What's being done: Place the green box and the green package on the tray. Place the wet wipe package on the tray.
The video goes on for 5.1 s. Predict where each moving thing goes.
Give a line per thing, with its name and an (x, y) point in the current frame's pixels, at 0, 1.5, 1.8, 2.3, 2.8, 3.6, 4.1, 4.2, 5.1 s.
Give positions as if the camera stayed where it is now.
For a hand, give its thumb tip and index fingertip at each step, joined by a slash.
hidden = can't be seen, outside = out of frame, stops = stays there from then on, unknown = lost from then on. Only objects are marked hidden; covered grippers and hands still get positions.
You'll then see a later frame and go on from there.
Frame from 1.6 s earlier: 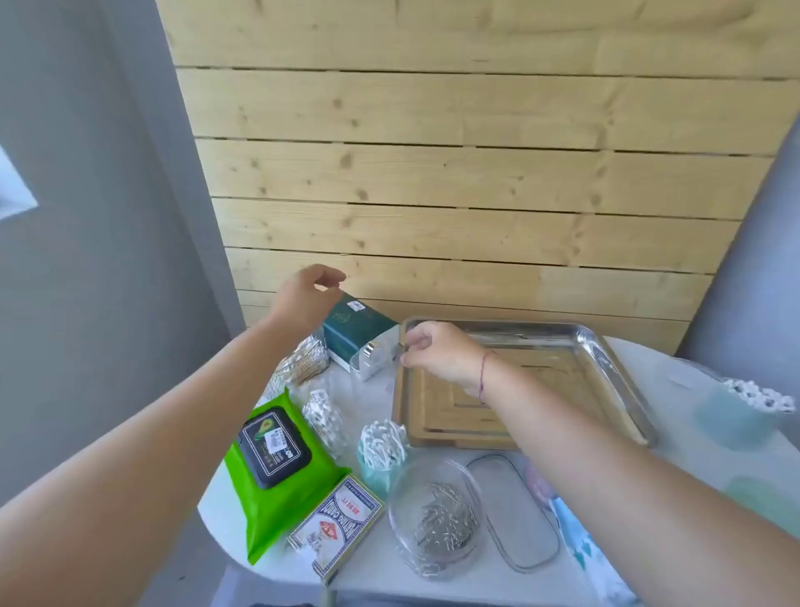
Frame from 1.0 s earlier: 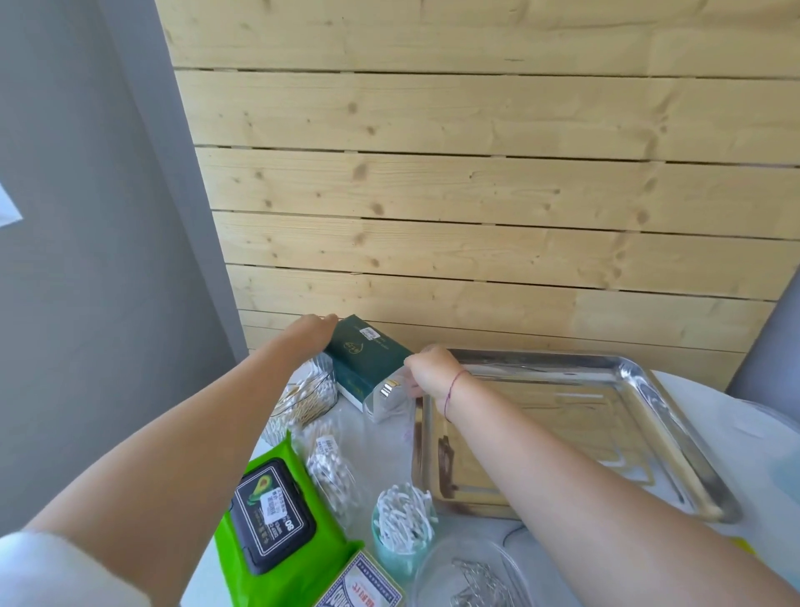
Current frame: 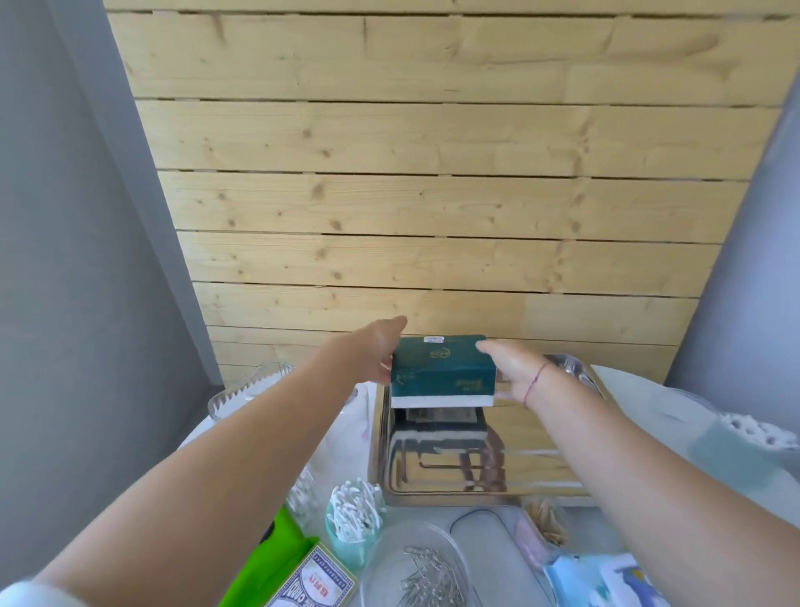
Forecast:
bright green wipes package: (269, 566) (208, 559) (172, 579) (294, 428) (462, 438) (472, 495) stops
white and blue wet wipe package: (606, 583) (606, 583) (606, 583) (606, 583) (606, 583) (606, 583) outside outside (535, 397)
left hand: (404, 321)/(405, 348) (201, 467)/(195, 506) (204, 487)/(164, 529) (274, 361)/(264, 401) (426, 402)/(426, 405) (491, 435)/(498, 416) outside/(655, 535) outside/(656, 528) (535, 430)/(522, 344)
right hand: (478, 348)/(470, 354) (198, 588)/(221, 561) (204, 586)/(215, 563) (344, 416)/(352, 395) (498, 422)/(489, 411) (578, 436)/(564, 410) outside/(635, 517) outside/(637, 520) (527, 444)/(527, 360)

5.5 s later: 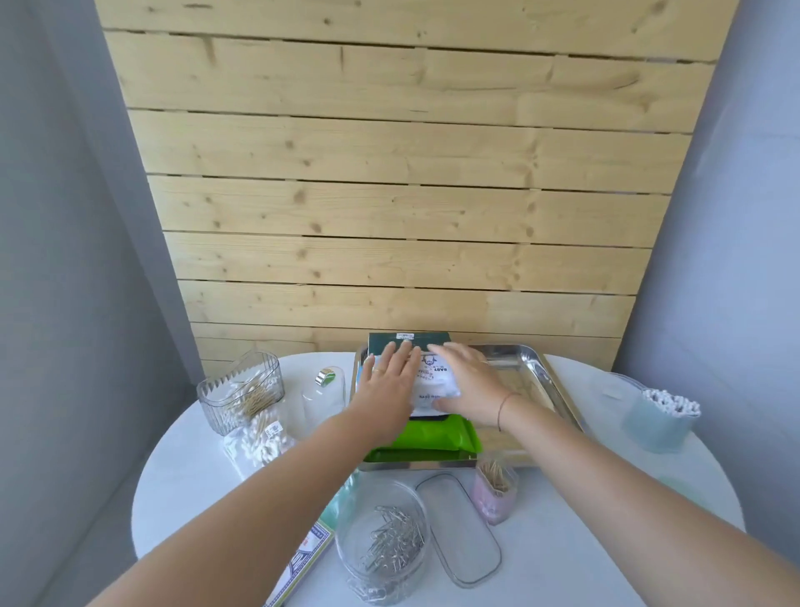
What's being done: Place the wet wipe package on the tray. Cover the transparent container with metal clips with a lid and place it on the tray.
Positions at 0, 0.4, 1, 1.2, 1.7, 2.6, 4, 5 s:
white and blue wet wipe package: (425, 382) (421, 394) (405, 388) stops
clear round container of metal clips: (384, 541) (384, 541) (384, 541) (384, 541) (393, 543) (387, 551) (560, 363) (539, 412)
clear round lid: (621, 390) (621, 390) (621, 390) (621, 390) (621, 390) (621, 390) hidden (552, 367)
left hand: (409, 398)/(415, 342) (431, 426)/(420, 358) (404, 585)/(402, 452) outside/(400, 465) (414, 602)/(406, 468) outside/(364, 447) (589, 396)/(518, 306) (576, 440)/(486, 329)
right hand: (428, 401)/(431, 343) (425, 426)/(426, 355) (454, 514)/(449, 459) (432, 577)/(429, 494) (434, 580)/(432, 488) outside/(444, 499) (595, 401)/(604, 364) (543, 400)/(552, 360)

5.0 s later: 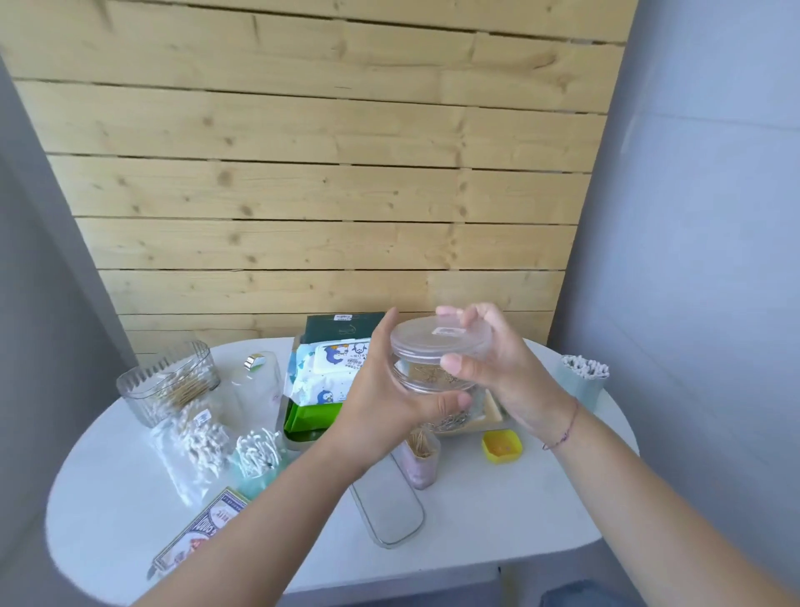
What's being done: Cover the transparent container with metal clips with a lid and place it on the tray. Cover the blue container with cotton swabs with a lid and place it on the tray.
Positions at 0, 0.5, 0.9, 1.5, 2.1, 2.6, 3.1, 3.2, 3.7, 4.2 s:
clear round container of metal clips: (435, 379) (379, 419) (378, 413) (368, 452) (428, 346) (440, 349) (418, 346) stops
clear round lid: (440, 335) (381, 380) (388, 372) (385, 417) (438, 313) (438, 331) (419, 330) stops
left hand: (472, 403)/(401, 305) (415, 427)/(375, 343) (341, 347)/(414, 360) (364, 365)/(422, 413) (388, 329)/(391, 327) (433, 293)/(428, 325) (446, 319)/(445, 342) (456, 309)/(451, 341) (426, 320)/(442, 323) (355, 503)/(377, 486)
right hand: (438, 368)/(456, 331) (384, 412)/(369, 376) (380, 404)/(386, 363) (373, 450)/(337, 378) (414, 316)/(432, 285) (412, 344)/(442, 314) (448, 336)/(437, 340) (442, 327)/(432, 338) (490, 324)/(478, 322) (429, 475)/(437, 420)

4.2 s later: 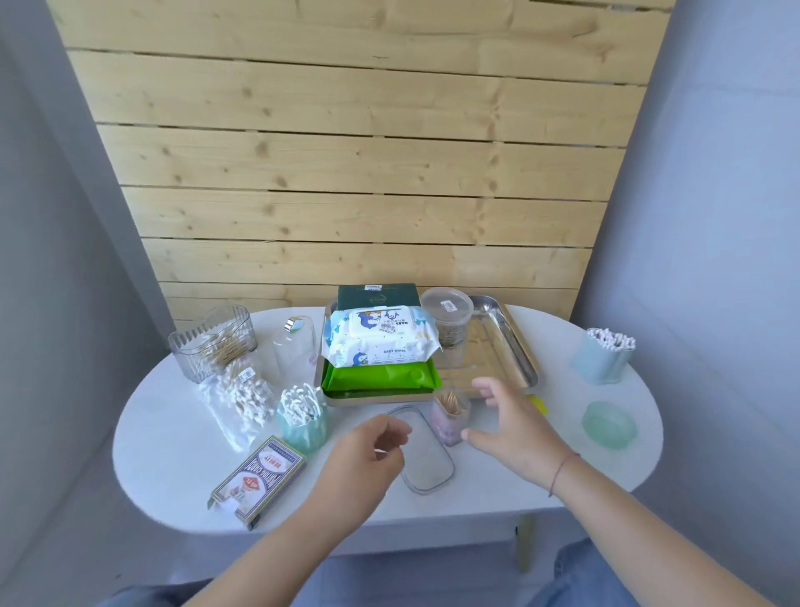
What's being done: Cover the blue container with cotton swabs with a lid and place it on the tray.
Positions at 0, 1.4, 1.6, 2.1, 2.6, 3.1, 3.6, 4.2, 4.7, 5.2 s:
blue cotton swab container: (602, 354) (577, 310) (503, 304) (263, 347) (223, 357) (271, 340) (299, 339) (312, 334) (327, 292) (502, 287)
clear cover with silver knob: (295, 345) (295, 345) (295, 345) (295, 342) (295, 339) (307, 294) (311, 279) (308, 295) (328, 272) (506, 270)
left hand: (394, 450)/(415, 434) (598, 346)/(553, 281) (524, 339)/(496, 292) (299, 372)/(263, 347) (255, 370)/(229, 344) (295, 358)/(273, 331) (323, 355)/(303, 326) (337, 357)/(306, 314) (359, 320)/(346, 302) (490, 289)/(479, 254)
right hand: (461, 429)/(468, 381) (556, 326)/(570, 291) (482, 327)/(494, 284) (312, 310)/(311, 284) (289, 352)/(283, 322) (303, 278)/(309, 280) (299, 259)/(317, 252) (278, 282)/(306, 263) (325, 266)/(320, 270) (479, 284)/(496, 285)

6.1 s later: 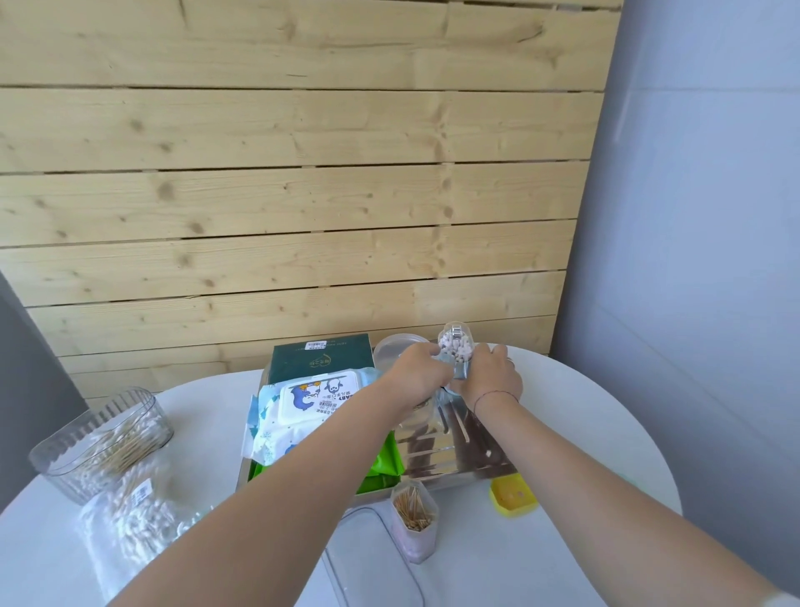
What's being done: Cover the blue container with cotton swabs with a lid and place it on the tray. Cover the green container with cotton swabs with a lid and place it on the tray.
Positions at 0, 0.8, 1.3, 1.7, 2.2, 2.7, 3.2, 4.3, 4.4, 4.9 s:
green cotton swab container: (208, 564) (208, 564) (210, 559) (211, 556) (201, 557) (194, 564) (193, 528) (441, 385) (457, 390) (466, 403)
translucent green lid: hidden (611, 518) (340, 467) (171, 533) (172, 554) (185, 554) (161, 514) (444, 356) (458, 364) (469, 380)
left hand: (444, 374)/(437, 346) (410, 510)/(405, 442) (207, 561)/(227, 514) (227, 597)/(180, 517) (221, 576)/(202, 530) (199, 603)/(204, 537) (240, 564)/(203, 480) (446, 416)/(430, 361) (450, 410)/(444, 381) (479, 425)/(488, 410)
right hand: (449, 379)/(476, 358) (600, 552)/(571, 467) (310, 471)/(338, 418) (175, 534)/(204, 514) (168, 566)/(163, 511) (178, 579)/(169, 521) (145, 573)/(132, 477) (422, 391)/(441, 352) (438, 396)/(461, 364) (476, 404)/(490, 380)

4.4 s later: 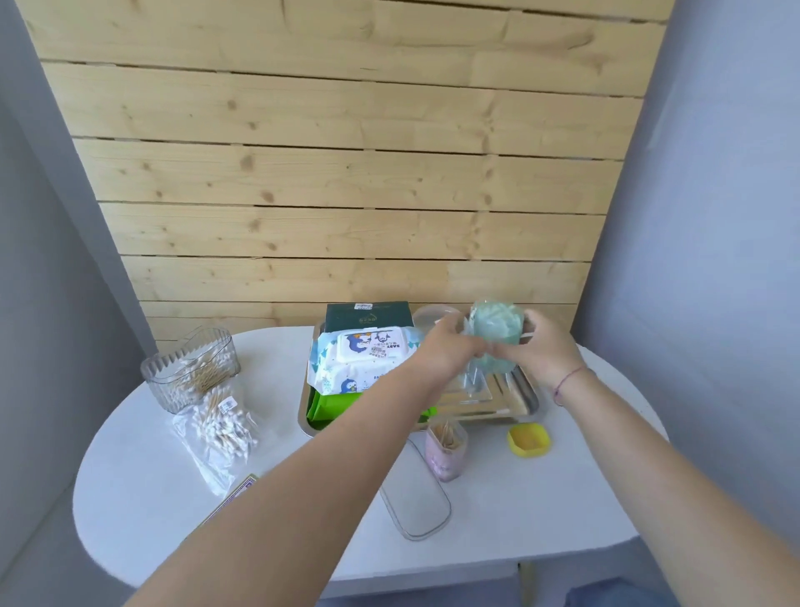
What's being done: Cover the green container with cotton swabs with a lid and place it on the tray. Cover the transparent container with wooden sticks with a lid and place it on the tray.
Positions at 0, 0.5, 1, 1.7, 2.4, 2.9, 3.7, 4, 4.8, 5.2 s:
green cotton swab container: (491, 344) (494, 364) (490, 367) (490, 367) (490, 367) hidden hidden hidden hidden hidden
translucent green lid: (496, 320) (499, 343) (494, 348) (494, 348) (494, 348) hidden hidden hidden hidden hidden
clear oblong lid: (414, 492) (414, 492) (414, 492) (403, 485) (221, 330) (178, 344) (191, 339) (201, 350) (202, 346) (205, 353)
clear ribbed container of wooden sticks: (191, 368) (191, 368) (191, 368) (191, 368) (191, 368) (195, 367) (208, 373) stops
left hand: (488, 352)/(481, 336) (508, 375)/(514, 366) (451, 364)/(464, 339) (281, 486)/(299, 450) (240, 358)/(226, 329) (197, 375)/(151, 347) (196, 392)/(180, 361) (194, 395)/(158, 341) (179, 365)/(156, 331) (189, 385)/(175, 341)
right hand: (476, 346)/(496, 324) (502, 366)/(516, 348) (505, 372)/(513, 345) (399, 576)/(436, 533) (188, 349)/(203, 291) (180, 367)/(140, 347) (210, 344)/(203, 319) (228, 367)/(200, 328) (225, 367)/(194, 333) (228, 375)/(198, 342)

